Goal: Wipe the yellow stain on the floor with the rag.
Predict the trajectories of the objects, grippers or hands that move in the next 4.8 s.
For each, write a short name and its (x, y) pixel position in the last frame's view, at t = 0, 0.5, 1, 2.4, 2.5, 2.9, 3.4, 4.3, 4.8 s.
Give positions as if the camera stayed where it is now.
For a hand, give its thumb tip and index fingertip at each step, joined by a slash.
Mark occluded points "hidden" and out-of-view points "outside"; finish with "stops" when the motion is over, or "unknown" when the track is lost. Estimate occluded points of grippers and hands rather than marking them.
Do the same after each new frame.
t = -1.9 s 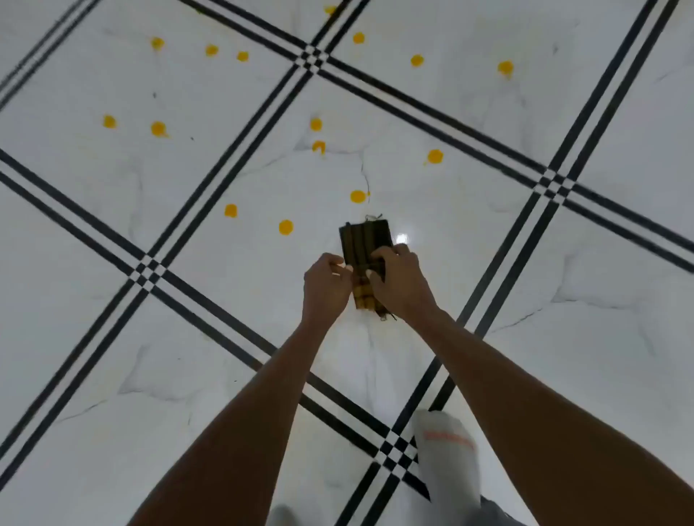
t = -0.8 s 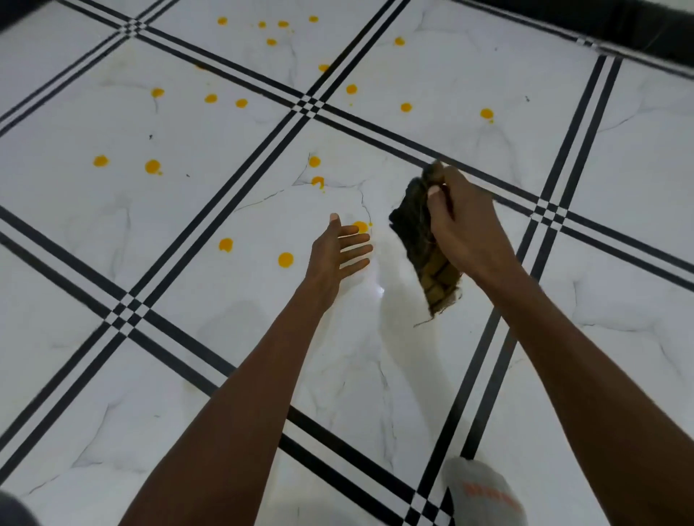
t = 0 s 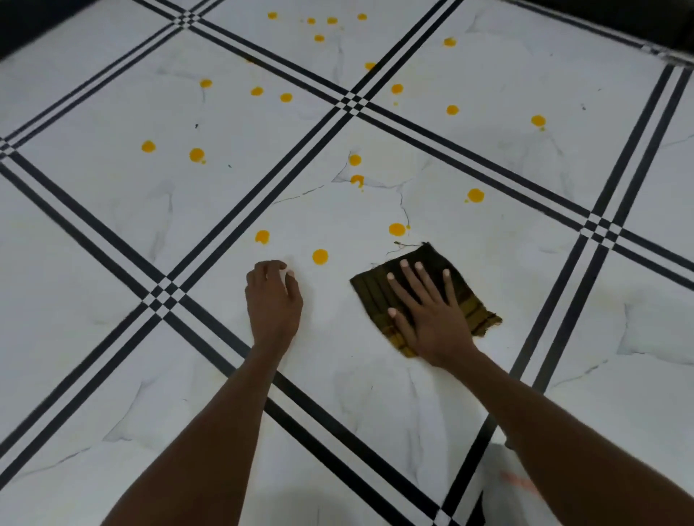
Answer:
dark green and yellow plaid rag: (421, 302) (374, 248) (381, 219) (301, 254) (354, 276) (395, 209) (394, 191) (417, 159) (414, 200)
left hand: (286, 276)/(283, 270) (271, 273)/(246, 253) (233, 261)/(214, 241) (234, 262)/(216, 241) (234, 260)/(215, 240) (339, 207)/(333, 186) (340, 208)/(335, 185) (310, 208)/(303, 182) (316, 206)/(304, 192)
right hand: (394, 308)/(394, 275) (358, 258)/(353, 230) (363, 228)/(352, 201) (276, 282)/(259, 259) (340, 301)/(320, 275) (368, 226)/(358, 200) (368, 202)/(362, 178) (398, 168)/(390, 149) (395, 214)/(381, 194)

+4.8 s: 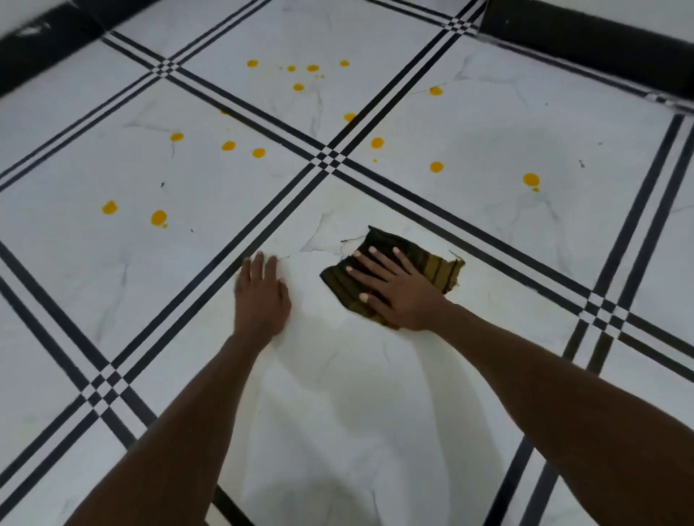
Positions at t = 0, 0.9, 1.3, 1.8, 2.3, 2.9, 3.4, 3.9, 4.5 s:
dark green and yellow plaid rag: (388, 275) (426, 197) (416, 256) (433, 216) (480, 216) (507, 161) (442, 132) (472, 115) (451, 100)
left hand: (280, 281)/(270, 261) (393, 195)/(394, 186) (342, 236)/(370, 237) (338, 205)/(328, 182) (355, 200)/(351, 179) (355, 173)/(337, 155) (354, 171)/(339, 151) stops
right hand: (367, 292)/(352, 267) (449, 199)/(457, 189) (410, 284)/(429, 287) (413, 211)/(428, 188) (461, 204)/(481, 186) (485, 148)/(508, 135) (423, 122)/(434, 108) (453, 106)/(461, 93) (428, 96)/(430, 79)

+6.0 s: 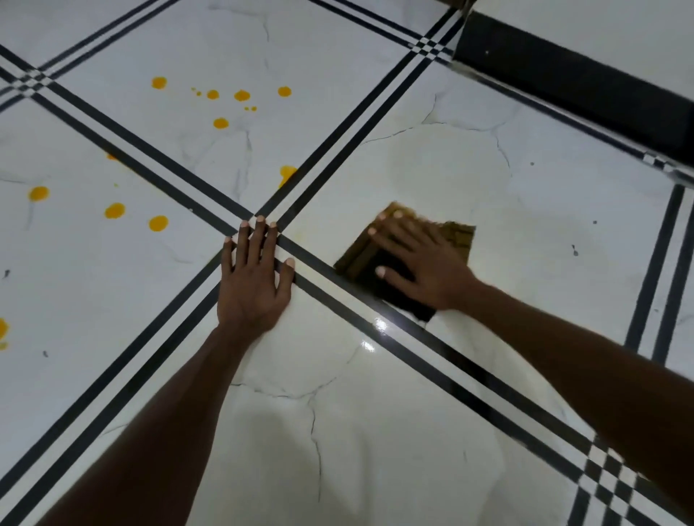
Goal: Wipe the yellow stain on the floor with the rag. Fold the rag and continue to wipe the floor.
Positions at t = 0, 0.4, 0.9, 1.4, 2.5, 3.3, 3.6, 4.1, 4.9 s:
dark green and yellow plaid rag: (406, 259) (362, 240) (380, 258) (374, 230) (365, 228) (376, 266) (385, 243) (382, 245) (365, 221)
left hand: (286, 260)/(270, 226) (292, 255)/(271, 233) (369, 243)/(355, 241) (378, 204)/(364, 187) (403, 159)/(403, 144) (310, 215)/(319, 267) (310, 195)/(347, 250) (341, 201)/(342, 228) (329, 189)/(296, 174)
right hand: (380, 269)/(373, 230) (337, 236)/(335, 208) (403, 257)/(397, 232) (367, 262)/(398, 218) (399, 238)/(427, 167) (406, 195)/(373, 205) (422, 188)/(385, 201) (434, 180)/(388, 189) (421, 226)/(427, 178)

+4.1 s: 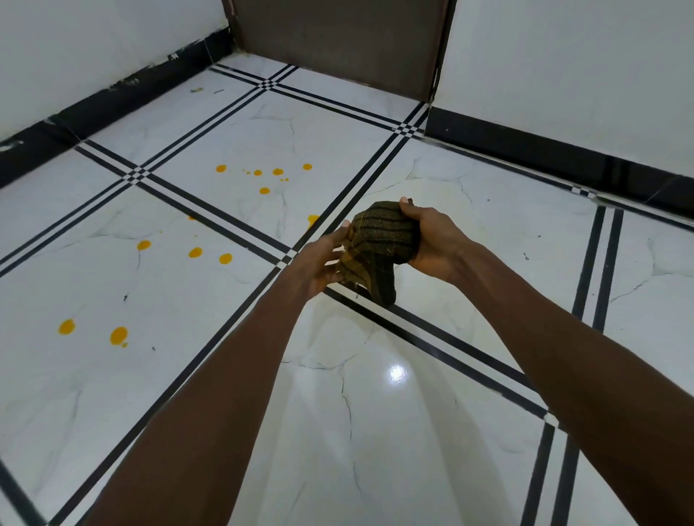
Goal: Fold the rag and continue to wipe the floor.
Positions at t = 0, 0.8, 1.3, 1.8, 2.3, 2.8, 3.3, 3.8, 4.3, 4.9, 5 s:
dark green and yellow plaid rag: (378, 246) (367, 233) (377, 248) (379, 215) (302, 58) hidden hidden outside (67, 290) (103, 343) (125, 327)
left hand: (353, 222)/(354, 241) (346, 215)/(326, 210) (358, 233)/(352, 220) (348, 194)/(335, 199) outside/(238, 23) unknown
right hand: (402, 205)/(379, 213) (399, 231)/(401, 206) (410, 225)/(412, 218) (413, 185)/(401, 192) outside/(339, 61) unknown

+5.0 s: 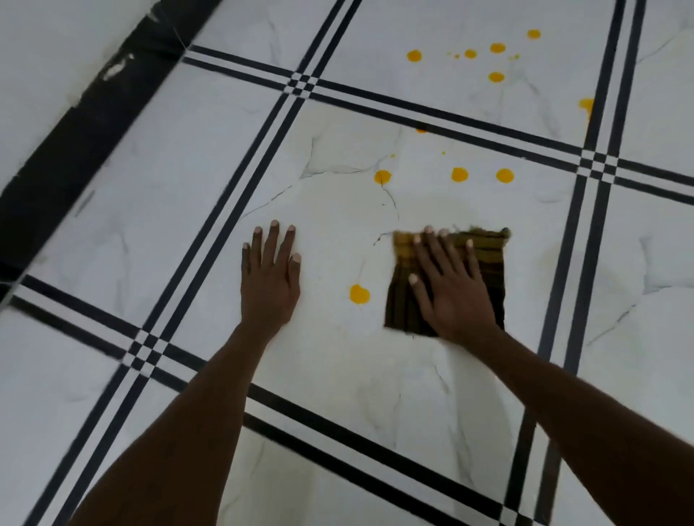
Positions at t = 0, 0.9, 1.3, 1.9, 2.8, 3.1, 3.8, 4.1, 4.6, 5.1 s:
dark green and yellow plaid rag: (447, 282) (421, 286) (381, 295) (416, 194) (361, 191) (440, 206) (416, 206) (423, 205) (459, 109) (446, 188)
left hand: (293, 256)/(288, 229) (289, 255)/(285, 225) (288, 250)/(285, 223) (317, 223)/(305, 194) (311, 226)/(301, 195) (311, 224)/(301, 193) (324, 212)/(302, 202) (399, 179)/(373, 158) (406, 98)/(410, 91) (375, 188)/(380, 174)
right hand: (415, 275)/(421, 238) (390, 290)/(383, 252) (351, 306)/(340, 271) (386, 199)/(380, 172) (324, 192)/(317, 170) (404, 196)/(411, 169) (427, 184)/(422, 165) (435, 190)/(434, 178) (493, 110)/(517, 96) (453, 185)/(461, 174)

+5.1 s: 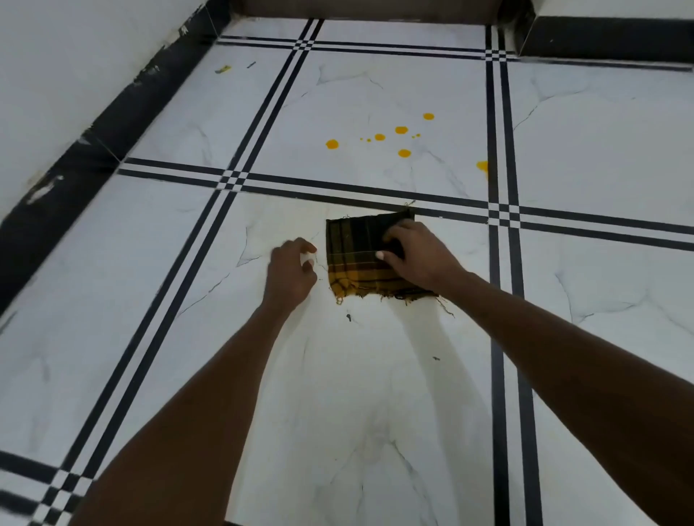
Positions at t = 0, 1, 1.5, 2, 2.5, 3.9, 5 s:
dark green and yellow plaid rag: (374, 257) (366, 225) (337, 192) (350, 197) (352, 212) (462, 134) (390, 127)
left hand: (310, 266)/(312, 252) (299, 213)/(295, 199) (282, 188)/(278, 175) (285, 192)/(282, 175) (290, 196)/(285, 180) (319, 166)/(307, 152) (291, 170)/(283, 153)
right hand: (379, 254)/(386, 242) (350, 222)/(354, 197) (321, 190)/(325, 169) (334, 196)/(342, 173) (337, 214)/(337, 188) (448, 125)/(456, 111) (377, 125)/(372, 108)

